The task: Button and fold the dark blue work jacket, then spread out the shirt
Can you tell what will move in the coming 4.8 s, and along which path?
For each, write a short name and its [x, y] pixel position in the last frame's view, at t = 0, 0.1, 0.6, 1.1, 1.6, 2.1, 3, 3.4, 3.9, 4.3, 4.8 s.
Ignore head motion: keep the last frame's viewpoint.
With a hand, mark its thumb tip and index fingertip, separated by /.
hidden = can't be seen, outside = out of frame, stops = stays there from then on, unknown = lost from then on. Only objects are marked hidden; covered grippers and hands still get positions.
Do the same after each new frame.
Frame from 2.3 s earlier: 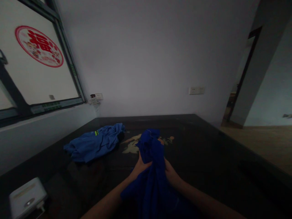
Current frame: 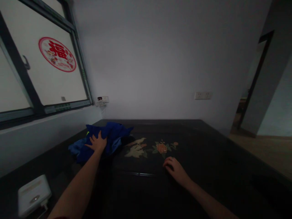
dark blue work jacket: [108, 136] [110, 136] [101, 140] stops
left hand: [107, 136]/[100, 132] [107, 135]/[98, 130] [158, 157]/[159, 163] [161, 171]/[161, 173] stops
right hand: [167, 166]/[163, 168] [167, 166]/[163, 167] [163, 156]/[162, 158] [163, 163]/[163, 165] stops

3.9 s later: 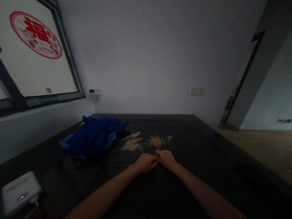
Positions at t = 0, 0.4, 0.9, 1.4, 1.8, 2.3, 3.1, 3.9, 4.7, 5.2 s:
dark blue work jacket: [95, 134] [95, 134] [95, 134] [95, 134] [95, 134] [95, 134] [99, 131] [127, 117] [162, 164] [160, 168]
left hand: [157, 162]/[156, 164] [157, 163]/[156, 164] [156, 162]/[156, 164] [156, 162]/[156, 164] [156, 162]/[156, 164] [154, 158]/[154, 160] [98, 129]/[85, 122] [119, 105]/[120, 100] [120, 149]/[118, 137] [104, 155]/[103, 142]
right hand: [157, 154]/[157, 156] [157, 154]/[157, 156] [157, 154]/[157, 156] [157, 154]/[158, 156] [157, 154]/[157, 156] [152, 152]/[153, 154] [112, 130]/[110, 122] [149, 107]/[147, 107] [225, 161]/[224, 160] [232, 156]/[226, 154]

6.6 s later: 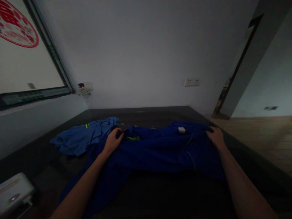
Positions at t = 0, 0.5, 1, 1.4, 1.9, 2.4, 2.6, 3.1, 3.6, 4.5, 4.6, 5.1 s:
dark blue work jacket: [155, 152] [153, 152] [152, 157] [150, 160] [153, 158] [153, 160] [153, 161] [153, 155] [158, 158] [155, 147] [157, 148] [159, 146]
left hand: [123, 133]/[123, 132] [127, 134]/[127, 131] [118, 130]/[120, 128] [117, 128]/[118, 131] [125, 137]/[126, 135] [124, 133]/[123, 133] [126, 142]/[123, 137] [110, 118]/[112, 116] [107, 113]/[107, 113] [128, 106]/[126, 104] [131, 110]/[127, 104] [128, 161]/[130, 148]
right hand: [208, 129]/[207, 127] [177, 133]/[174, 126] [173, 139]/[177, 147] [172, 139]/[170, 135] [187, 129]/[186, 128] [181, 134]/[185, 139] [177, 140]/[177, 137] [187, 120]/[188, 121] [196, 121]/[195, 120] [173, 111]/[172, 104] [170, 115]/[168, 108] [183, 176]/[178, 158]

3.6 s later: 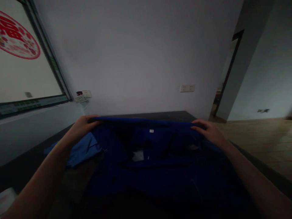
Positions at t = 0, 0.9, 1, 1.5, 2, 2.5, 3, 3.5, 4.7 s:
dark blue work jacket: [155, 165] [153, 154] [155, 155] [157, 153] [153, 136] [153, 134] [152, 148] [151, 169] [152, 170]
left hand: [104, 122]/[105, 122] [125, 113]/[123, 111] [128, 117]/[124, 112] [125, 171]/[127, 157] [130, 148]/[127, 143] [118, 144]/[120, 143] [81, 158]/[82, 159] [90, 175]/[95, 172] [103, 166]/[99, 165]
right hand: [190, 127]/[190, 126] [169, 117]/[168, 110] [166, 121]/[165, 114] [182, 184]/[176, 165] [173, 146]/[170, 142] [186, 138]/[183, 137] [213, 146]/[208, 146] [205, 157]/[200, 154] [208, 168]/[206, 160]

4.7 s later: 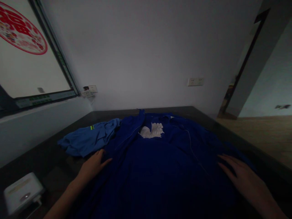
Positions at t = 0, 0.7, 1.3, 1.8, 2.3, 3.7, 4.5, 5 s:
dark blue work jacket: [157, 164] [154, 159] [158, 159] [156, 159] [159, 155] [156, 156] [157, 158] [157, 160]
left hand: [110, 158]/[107, 156] [111, 156]/[111, 158] [162, 199]/[166, 208] [124, 142]/[126, 143] [136, 128]/[132, 125] [117, 117]/[117, 121] unknown
right hand: [217, 165]/[215, 157] [159, 191]/[155, 174] [171, 173]/[164, 167] [160, 197]/[154, 176] [160, 191]/[154, 188] [154, 199]/[148, 181] stops

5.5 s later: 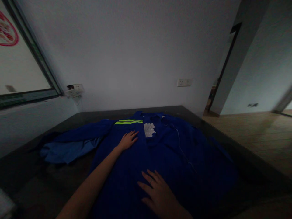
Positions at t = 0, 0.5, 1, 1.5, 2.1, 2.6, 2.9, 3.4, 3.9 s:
dark blue work jacket: [148, 159] [148, 159] [150, 162] [151, 163] [141, 159] [141, 152] [140, 153] [142, 154] [142, 155]
left hand: [137, 138]/[138, 132] [136, 139]/[139, 132] [148, 141]/[149, 136] [150, 144]/[152, 137] [147, 128]/[149, 125] [170, 126]/[170, 119] [169, 129]/[170, 124] [148, 112]/[149, 107] [145, 124]/[143, 120]
right hand: [141, 201]/[137, 183] [198, 160]/[193, 152] [215, 151]/[219, 150] [218, 127]/[215, 124] [166, 185]/[156, 172] [165, 195]/[158, 187] [164, 193]/[158, 189] [165, 182]/[161, 177] [178, 213]/[168, 205]

